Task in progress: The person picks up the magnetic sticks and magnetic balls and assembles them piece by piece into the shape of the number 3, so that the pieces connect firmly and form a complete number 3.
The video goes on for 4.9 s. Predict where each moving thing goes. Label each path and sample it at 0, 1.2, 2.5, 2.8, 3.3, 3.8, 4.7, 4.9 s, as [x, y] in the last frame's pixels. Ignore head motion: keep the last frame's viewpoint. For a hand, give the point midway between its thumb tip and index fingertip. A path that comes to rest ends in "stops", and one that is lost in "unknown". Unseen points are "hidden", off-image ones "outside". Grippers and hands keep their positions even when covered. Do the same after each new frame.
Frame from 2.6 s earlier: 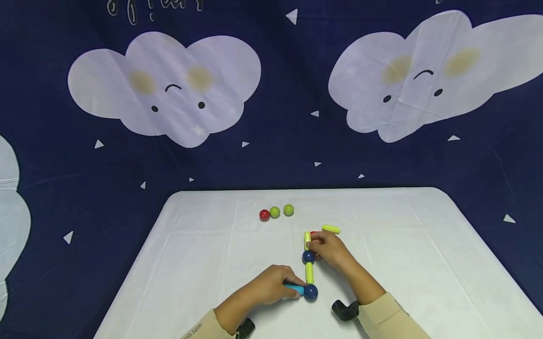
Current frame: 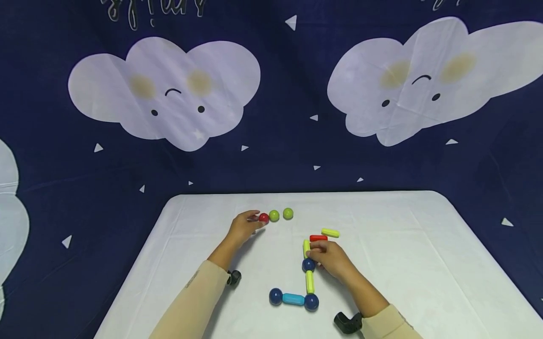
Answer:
magnetic stick and ball assembly: [310, 282] [310, 282] [309, 289] [308, 291] [309, 293] [310, 294] stops
red magnetic ball: [264, 218] [268, 230] [296, 242] [299, 242] [302, 244] [304, 244] [307, 247] [308, 247]
left hand: [263, 218] [269, 230] [296, 243] [298, 243] [302, 245] [303, 244] [311, 234] [313, 235]
right hand: [309, 251] [310, 252] [307, 257] [307, 259] [307, 261] [308, 260] [311, 263] [312, 263]

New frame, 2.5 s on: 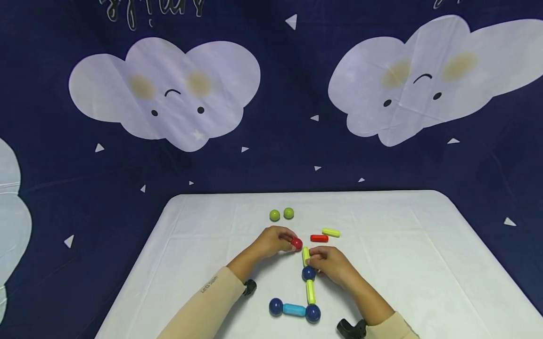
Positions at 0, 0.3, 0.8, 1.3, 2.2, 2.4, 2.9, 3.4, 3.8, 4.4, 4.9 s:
red magnetic ball: [297, 244] [300, 244] [304, 246] [305, 245] stops
red magnetic stick: [319, 238] [319, 238] [319, 238] [319, 238] [319, 238] [319, 238] [320, 240] [306, 238] [297, 241] [291, 246] [295, 246]
left hand: [297, 244] [300, 245] [304, 246] [304, 245] [313, 235] [314, 237] [314, 239] [301, 238] [292, 240] [287, 247] [289, 246]

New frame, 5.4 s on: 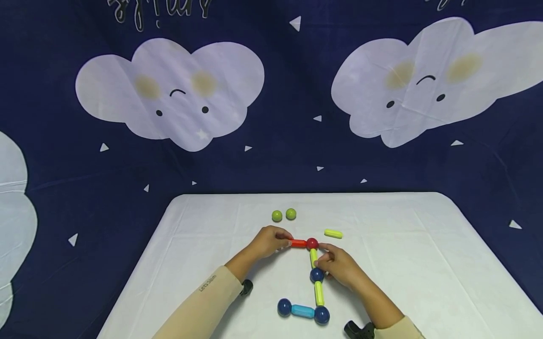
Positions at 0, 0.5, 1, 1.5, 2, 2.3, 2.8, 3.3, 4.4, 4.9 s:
green magnetic ball: [291, 214] [291, 214] [291, 214] [291, 214] [291, 214] [291, 215] [289, 218] [285, 229] [283, 242] [283, 242]
left hand: [292, 243] [292, 241] [287, 224] [290, 211] [291, 212] [293, 213] [291, 218] [286, 229] [284, 242] [284, 242]
right hand: [318, 255] [318, 254] [318, 254] [318, 254] [318, 254] [317, 254] [318, 253] [318, 253] [318, 250] [314, 244]

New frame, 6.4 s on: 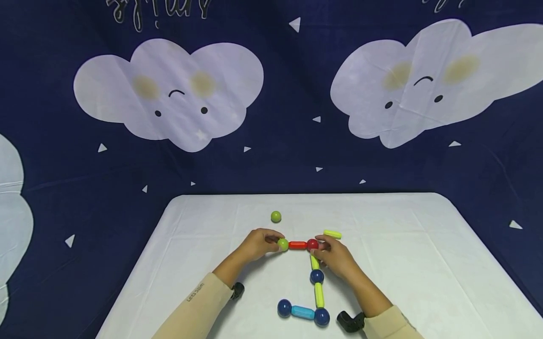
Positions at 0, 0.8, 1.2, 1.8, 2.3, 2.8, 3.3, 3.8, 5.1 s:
magnetic stick and ball assembly: [319, 295] [323, 299] [325, 301] [329, 302] [330, 302] [330, 302] [329, 302] [331, 301] [332, 294]
green magnetic ball: [283, 245] [285, 248] [287, 249] [290, 250] [291, 250] [293, 252] [293, 251] [291, 249] [293, 245]
yellow magnetic stick: [333, 234] [333, 234] [333, 234] [333, 234] [333, 234] [333, 234] [330, 233] [314, 232] [272, 250]
left hand: [282, 245] [289, 243] [301, 230] [315, 228] [323, 231] [327, 234] [323, 233] [307, 233] [266, 252]
right hand: [315, 246] [317, 253] [319, 254] [323, 255] [324, 255] [323, 255] [324, 255] [324, 254] [325, 249]

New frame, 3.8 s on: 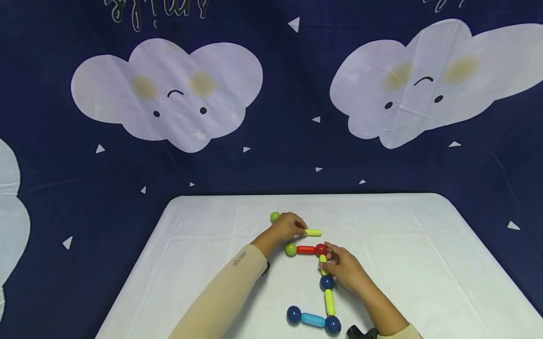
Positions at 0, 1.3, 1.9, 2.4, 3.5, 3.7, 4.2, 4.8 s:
magnetic stick and ball assembly: [330, 301] [331, 294] [326, 290] [326, 289] [320, 283] stops
red magnetic ball: [321, 250] [321, 245] [319, 241] [318, 241] [313, 237] stops
red magnetic stick: [305, 250] [307, 245] [304, 241] [304, 242] [299, 237] stops
green magnetic ball: [290, 250] [292, 245] [290, 241] [289, 241] [284, 236] stops
yellow magnetic stick: [313, 233] [272, 250] [282, 263] [289, 267] [300, 265] stops
left hand: [307, 233] [265, 252] [275, 265] [283, 268] [293, 266] stops
right hand: [324, 254] [325, 250] [322, 246] [323, 250] [317, 250] [317, 249] [315, 258] [315, 263]

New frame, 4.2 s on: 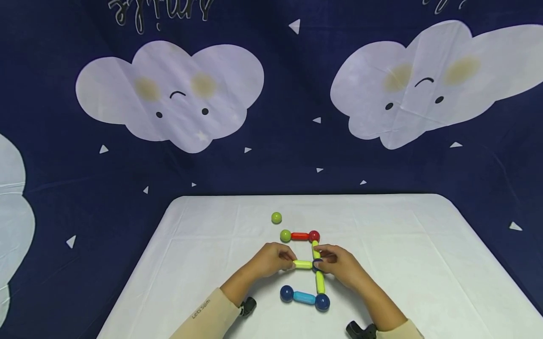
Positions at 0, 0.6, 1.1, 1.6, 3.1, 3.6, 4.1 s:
green magnetic ball: [277, 218] [277, 218] [277, 218] [277, 218] [271, 233] [274, 247] [281, 258]
left hand: [296, 265] [294, 264] [280, 231] [275, 217] [271, 233] [273, 248] [280, 258]

